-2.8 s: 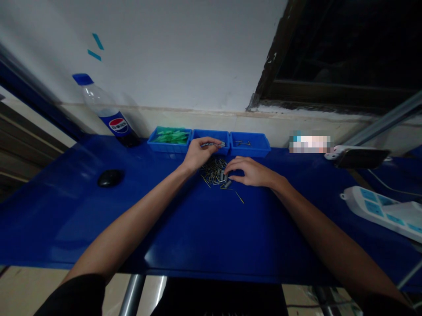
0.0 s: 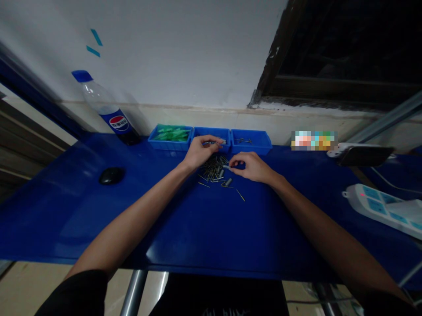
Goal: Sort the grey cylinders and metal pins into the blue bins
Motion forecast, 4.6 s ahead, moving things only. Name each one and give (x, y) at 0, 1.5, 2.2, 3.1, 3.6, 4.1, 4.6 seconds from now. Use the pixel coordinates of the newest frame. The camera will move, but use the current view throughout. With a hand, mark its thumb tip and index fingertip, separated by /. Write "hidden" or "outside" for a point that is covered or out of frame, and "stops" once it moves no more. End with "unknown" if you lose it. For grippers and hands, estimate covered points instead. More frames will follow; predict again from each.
grey cylinder: (226, 167) (225, 151) hidden hidden hidden hidden hidden
left hand: (220, 145)/(222, 144) (225, 151)/(226, 148) (219, 149)/(224, 147) (219, 153)/(224, 153) (221, 153)/(225, 152) (229, 152)/(230, 150) (218, 142)/(219, 138)
right hand: (231, 169)/(229, 170) (233, 154)/(235, 149) (232, 163)/(227, 159) (229, 165)/(223, 165) (227, 157)/(231, 154) (231, 151)/(231, 148) (222, 169)/(217, 166)

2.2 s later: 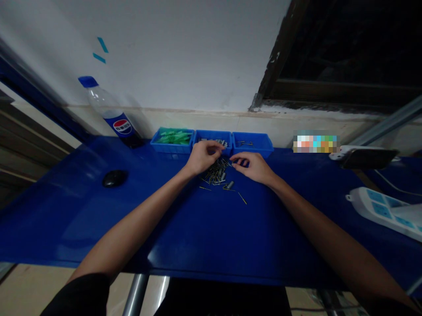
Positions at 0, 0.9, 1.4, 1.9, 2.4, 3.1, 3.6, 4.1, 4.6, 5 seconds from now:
grey cylinder: hidden hidden hidden hidden hidden hidden (227, 163) (233, 153) (224, 151) hidden
left hand: (221, 152)/(225, 150) (221, 155)/(226, 156) (223, 156)/(227, 155) (231, 155)/(232, 153) (220, 144)/(221, 140) (221, 145)/(223, 144) (222, 146)/(224, 145) (228, 153)/(230, 151) (224, 151)/(224, 147) (218, 143)/(219, 142)
right hand: (234, 165)/(229, 161) (231, 168)/(224, 167) (229, 160)/(233, 157) (233, 154)/(232, 150) (224, 171)/(219, 168) (228, 172)/(222, 170) (227, 166)/(225, 164) (233, 156)/(236, 151) (229, 163)/(234, 155) (230, 172)/(215, 164)

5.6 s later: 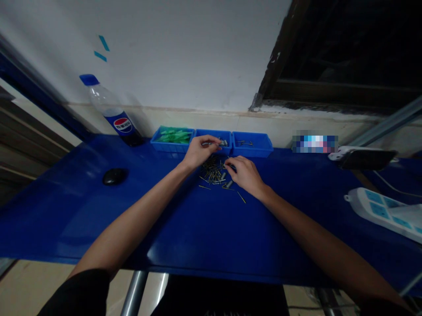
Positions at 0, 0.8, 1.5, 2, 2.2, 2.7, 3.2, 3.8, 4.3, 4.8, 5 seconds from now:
grey cylinder: hidden hidden (230, 159) (227, 154) (222, 144) hidden hidden hidden hidden hidden hidden
grey cylinder: hidden hidden hidden hidden hidden (224, 174) (227, 163) (232, 153) (228, 153) hidden hidden
grey cylinder: (229, 184) (229, 184) (229, 184) (229, 184) (229, 184) (229, 184) (229, 184) (229, 184) (229, 184) (236, 183) (234, 177)
left hand: (219, 144)/(221, 143) (220, 146)/(222, 144) (224, 150)/(227, 150) (227, 152)/(227, 150) (221, 146)/(221, 144) (219, 144)/(220, 142) (221, 147)/(223, 147) (229, 157)/(231, 153) (227, 154)/(227, 150) (221, 144)/(220, 140) (221, 144)/(222, 143)
right hand: (227, 166)/(224, 167) (225, 167)/(217, 167) (229, 154)/(229, 153) (228, 157)/(232, 151) (226, 169)/(225, 166) (225, 177)/(220, 178) (230, 164)/(226, 165) (233, 153)/(235, 152) (233, 154)/(235, 153) (237, 184)/(232, 181) (235, 179)/(233, 178)

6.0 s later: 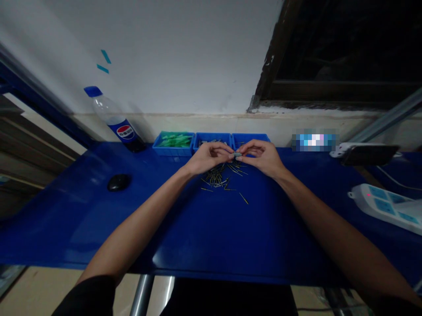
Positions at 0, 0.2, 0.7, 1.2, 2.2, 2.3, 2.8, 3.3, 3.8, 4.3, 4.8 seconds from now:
pile of metal pins: (216, 176) (216, 176) (216, 176) (217, 176) (236, 169) (235, 169) (229, 169) (227, 169) (231, 169) (233, 169) (228, 167)
left hand: (234, 159)/(235, 154) (233, 159)/(234, 155) (219, 144)/(218, 143) (222, 165)/(224, 160) (239, 170)/(233, 168) (238, 168)/(234, 166) (222, 165)/(221, 162) (222, 176)/(220, 164) (224, 157)/(224, 162) (230, 154)/(230, 161) (213, 184)/(211, 176)
right hand: (236, 160)/(242, 154) (235, 160)/(240, 154) (243, 177)/(242, 167) (229, 189)/(229, 171) (242, 167)/(242, 165) (242, 166)/(242, 165) (230, 193)/(233, 174) (229, 179)/(235, 167) (227, 177)/(237, 171) (226, 182)/(235, 179) (231, 175)/(240, 176)

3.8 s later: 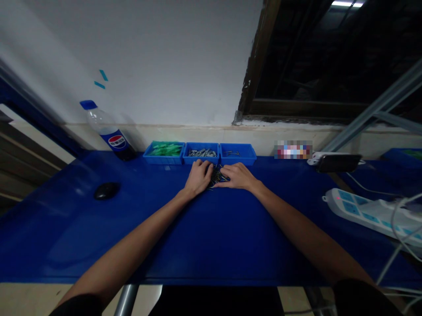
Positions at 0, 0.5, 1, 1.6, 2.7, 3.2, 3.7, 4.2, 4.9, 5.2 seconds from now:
left hand: (212, 165)/(213, 170) (216, 163)/(217, 169) (201, 191)/(199, 184) (202, 182)/(205, 186) (217, 169)/(216, 168) (185, 189)/(195, 181) (196, 170)/(205, 170) (216, 170)/(218, 164) (211, 170)/(213, 164) (196, 174)/(203, 171)
right hand: (215, 184)/(224, 179) (213, 189)/(222, 186) (218, 182)/(226, 183) (221, 177)/(228, 181) (223, 170)/(224, 166) (231, 161)/(230, 154) (229, 163)/(228, 161) (223, 169)/(224, 166) (227, 164)/(228, 162) (231, 161)/(231, 157)

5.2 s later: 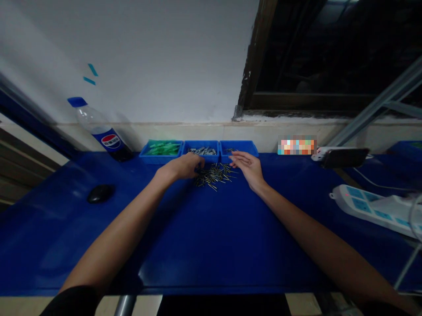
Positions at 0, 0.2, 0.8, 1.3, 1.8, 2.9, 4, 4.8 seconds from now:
metal pin: hidden hidden (213, 157) (220, 163) hidden hidden hidden hidden
left hand: (195, 174)/(202, 170) (193, 174)/(202, 172) (210, 158)/(215, 155) (215, 163)/(217, 157) unknown
right hand: (231, 158)/(232, 154) (230, 160)/(230, 158) (226, 163)/(227, 158) (225, 165)/(225, 162) (232, 159)/(232, 154) (222, 169)/(222, 165) (226, 165)/(224, 160) (232, 159)/(233, 154)

